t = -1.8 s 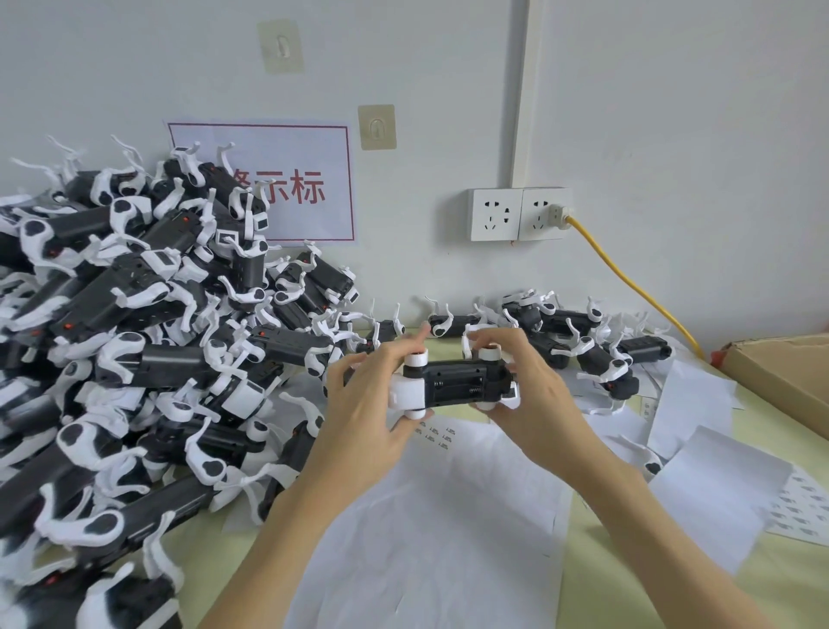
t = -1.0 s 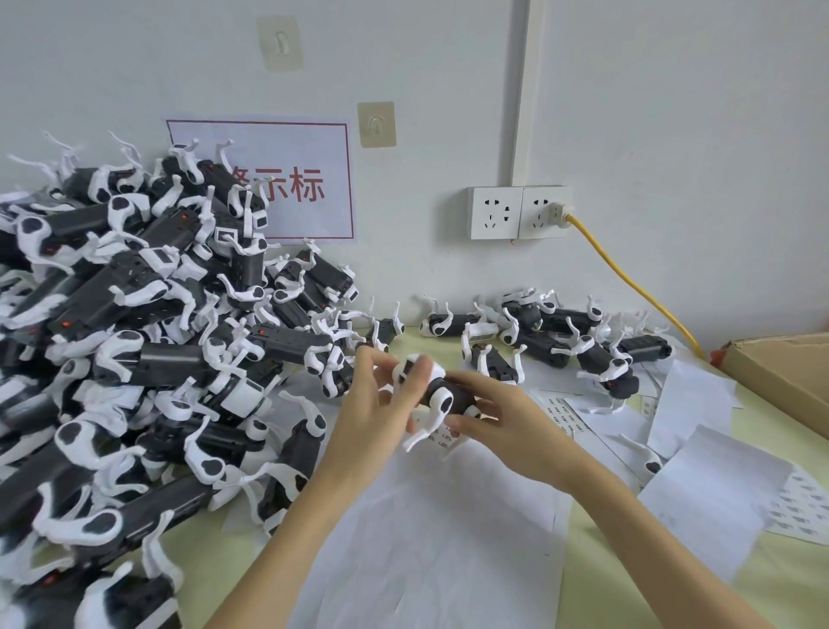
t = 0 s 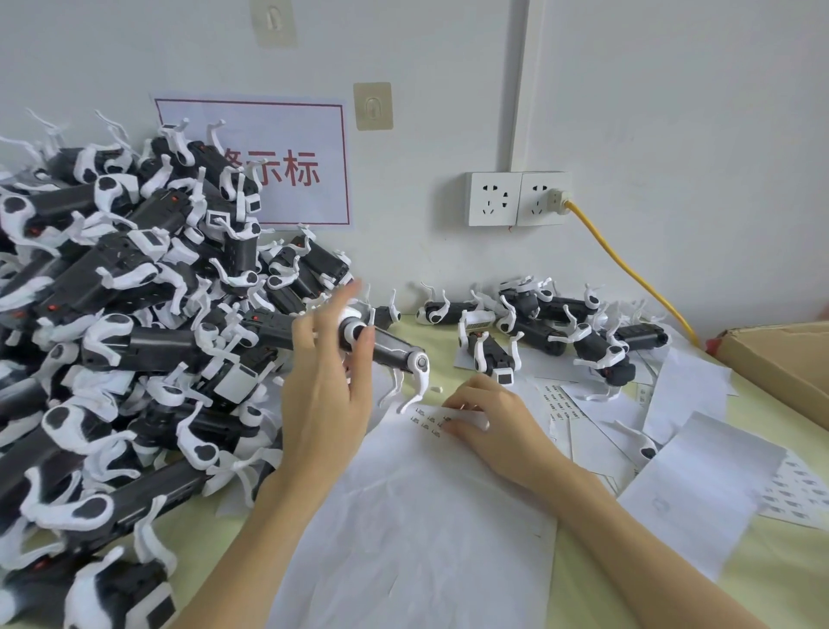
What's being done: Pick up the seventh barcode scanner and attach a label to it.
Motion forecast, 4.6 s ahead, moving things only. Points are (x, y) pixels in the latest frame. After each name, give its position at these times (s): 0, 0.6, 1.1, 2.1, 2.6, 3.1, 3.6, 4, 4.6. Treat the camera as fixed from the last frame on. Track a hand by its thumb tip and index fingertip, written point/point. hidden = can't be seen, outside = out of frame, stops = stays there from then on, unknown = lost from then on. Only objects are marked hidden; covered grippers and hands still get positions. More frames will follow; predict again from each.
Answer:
black and white robot dog toy: (378, 345) (379, 366) (380, 367) (376, 364) (375, 364) (366, 359) (357, 356) (370, 364) (400, 335)
white label sheet: (421, 515) (454, 512) (453, 513) (448, 515) (443, 515) (441, 512) (448, 520) (461, 527) (460, 523)
left hand: (368, 330)/(360, 289) (428, 400)/(415, 400) (432, 401)/(419, 398) (405, 388)/(407, 391) (405, 389)/(409, 393) (405, 376)/(405, 384) (393, 393)/(398, 384) (402, 430)/(409, 394) (399, 344)/(389, 330)
right hand: (449, 421)/(447, 412) (462, 394)/(450, 398) (453, 395)/(447, 392) (436, 398)/(432, 385) (441, 399)/(438, 385) (446, 384)/(444, 382) (437, 413)/(422, 401) (433, 419)/(428, 419) (455, 357)/(450, 347)

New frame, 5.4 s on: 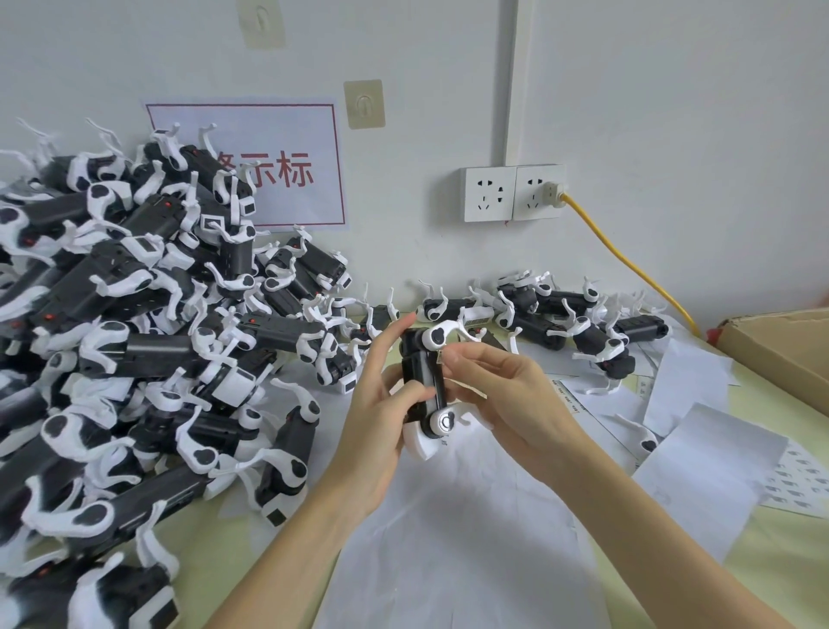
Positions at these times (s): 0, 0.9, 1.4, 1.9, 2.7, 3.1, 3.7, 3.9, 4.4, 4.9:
small printed label: (439, 358) (435, 361) (433, 361) (424, 366) (416, 362) (419, 363) hidden hidden hidden (422, 358)
left hand: (432, 394)/(422, 317) (441, 380)/(424, 318) (442, 370)/(425, 319) (430, 374)/(420, 329) (415, 374)/(423, 331) (415, 381)/(421, 333) (413, 384)/(425, 332) (410, 382)/(422, 330) stops
right hand: (447, 358)/(436, 362) (441, 364)/(431, 364) (440, 365)/(431, 363) (434, 372)/(426, 368) (443, 362)/(443, 352) (440, 361)/(426, 365) (459, 344)/(426, 365) (457, 345)/(424, 359) (468, 337)/(426, 358) (469, 335)/(425, 360)

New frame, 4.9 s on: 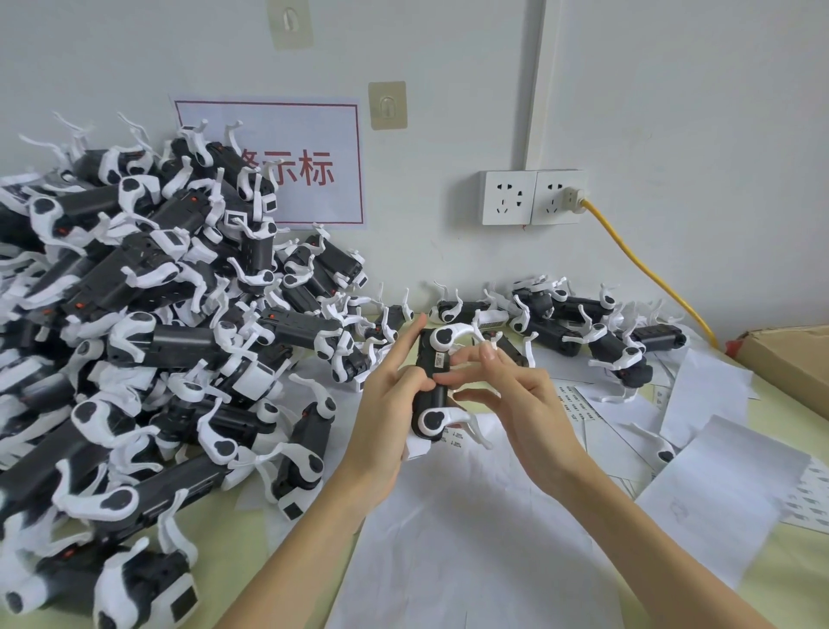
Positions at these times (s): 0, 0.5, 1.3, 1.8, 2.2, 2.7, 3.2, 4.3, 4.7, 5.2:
black and white robot dog toy: (430, 384) (422, 383) (431, 390) (443, 345) (471, 335) outside hidden hidden hidden hidden
black and white robot dog toy: (293, 328) (293, 328) (293, 328) (293, 328) (293, 328) (293, 328) (293, 328) (461, 374) (458, 373) (483, 375)
left hand: (424, 383)/(431, 317) (438, 364)/(434, 319) (417, 362)/(433, 334) (426, 366)/(399, 310) (417, 357)/(398, 306) (382, 425)/(372, 391) (391, 397)/(392, 400) (446, 404)/(431, 322) (443, 400)/(438, 352) (458, 416)/(446, 341)
right hand: (489, 338)/(444, 361) (513, 326)/(493, 360) (450, 376)/(443, 345) (467, 378)/(471, 322) (486, 363)/(496, 332) (798, 268)/(797, 306) (427, 353)/(426, 348) (493, 341)/(489, 362) (491, 327)/(463, 352) (503, 327)/(479, 393)

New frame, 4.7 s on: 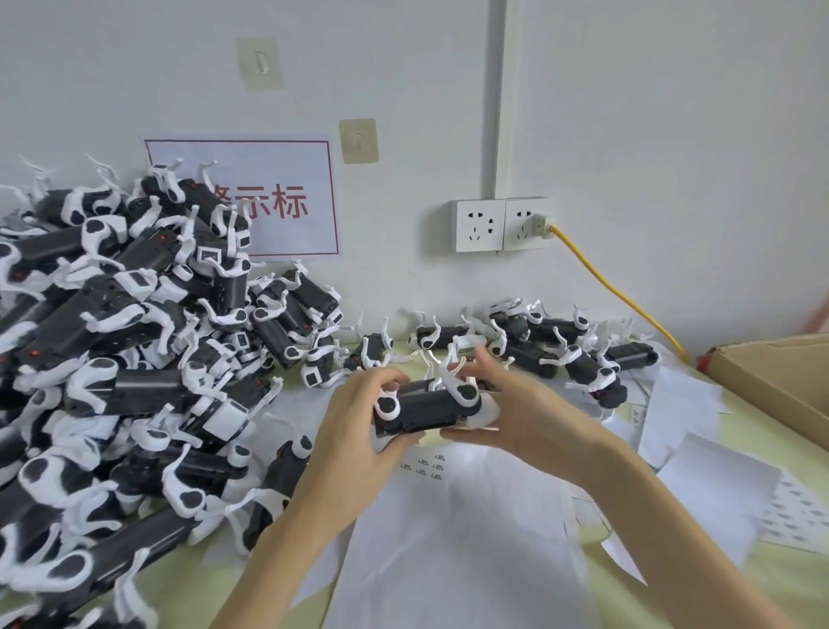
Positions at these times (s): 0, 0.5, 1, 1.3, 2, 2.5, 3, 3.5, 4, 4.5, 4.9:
black and white robot dog toy: (431, 407) (456, 409) (431, 385) (406, 383) (432, 396) (411, 386) (421, 412) (417, 414) (410, 385) (419, 398) (414, 408)
left hand: (420, 433)/(412, 385) (435, 450)/(420, 374) (405, 388)/(409, 395) (418, 395)/(374, 371) (405, 382)/(397, 355) (393, 388)/(392, 383) (429, 426)/(406, 394) (417, 388)/(432, 382) (395, 381)/(382, 360) (405, 379)/(398, 378) (397, 389)/(396, 387)
right hand: (464, 358)/(438, 382) (476, 356)/(455, 424) (460, 371)/(502, 408) (444, 377)/(450, 393) (449, 443)/(420, 404) (454, 394)/(437, 363) (454, 441)/(433, 381) (434, 436)/(410, 401) (450, 391)/(437, 382) (458, 381)/(449, 428) (445, 373)/(449, 442)

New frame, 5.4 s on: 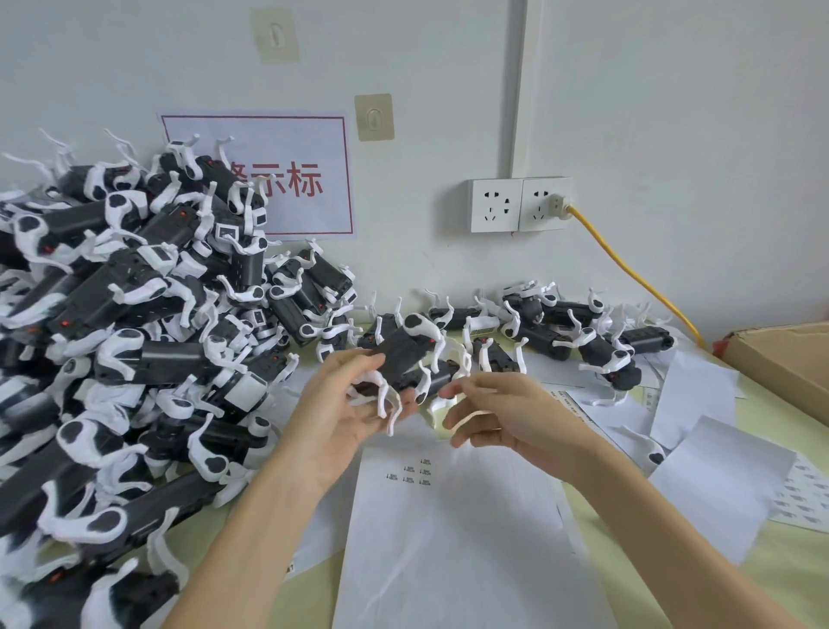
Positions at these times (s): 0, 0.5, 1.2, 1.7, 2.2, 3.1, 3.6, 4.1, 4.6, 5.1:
black and white robot dog toy: (395, 355) (379, 373) (370, 382) (364, 377) (364, 379) (363, 379) (358, 379) (367, 343) (422, 374) (415, 382)
white label sheet: (466, 534) (466, 537) (449, 518) (435, 511) (435, 515) stops
small printed label: hidden hidden hidden hidden hidden hidden (424, 395) (454, 359) (468, 335) (442, 363)
left hand: (388, 354)/(387, 356) (402, 353)/(376, 355) (423, 410)/(416, 416) (400, 401)/(392, 409) (399, 401)/(390, 409) (399, 401)/(386, 411) (393, 404)/(383, 410) (368, 355)/(333, 318) (456, 386)/(418, 337) (446, 378)/(406, 311)
right hand: (459, 383)/(443, 403) (421, 471)/(419, 444) (453, 416)/(443, 413) (449, 417)/(427, 401) (445, 416)/(423, 402) (442, 416)/(425, 403) (438, 405)/(433, 406) (459, 368)/(454, 358) (474, 346)/(468, 335) (455, 357)/(453, 356)

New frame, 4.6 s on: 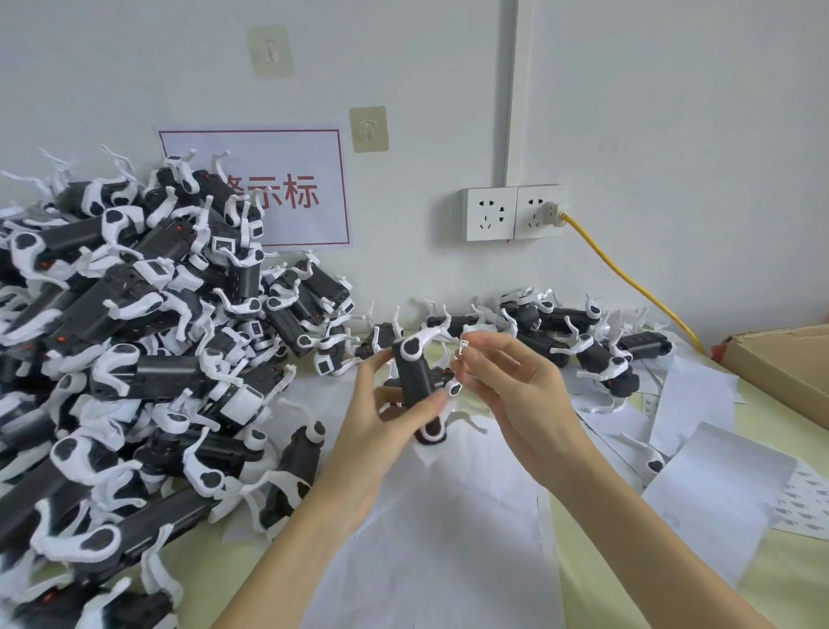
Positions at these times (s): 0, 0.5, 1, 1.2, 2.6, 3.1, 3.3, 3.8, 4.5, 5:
black and white robot dog toy: (417, 385) (410, 393) (413, 396) (415, 397) (418, 397) (419, 400) stops
small printed label: (462, 345) (437, 374) (425, 378) (428, 379) (427, 380) (425, 379) (430, 382) hidden hidden hidden
left hand: (450, 397)/(413, 347) (441, 389)/(400, 321) (437, 398)/(409, 320) (431, 396)/(412, 322) (429, 384)/(412, 321) (426, 386)/(417, 325) (432, 389)/(421, 326) (425, 403)/(425, 330) (420, 401)/(426, 329) (413, 401)/(423, 330)
right hand: (469, 356)/(463, 345) (450, 368)/(448, 367) (435, 376)/(433, 378) (435, 375)/(434, 376) (432, 378)/(433, 375) (451, 364)/(453, 348) (462, 369)/(477, 355) (432, 383)/(432, 357) (429, 385)/(431, 376) (428, 388)/(428, 378)

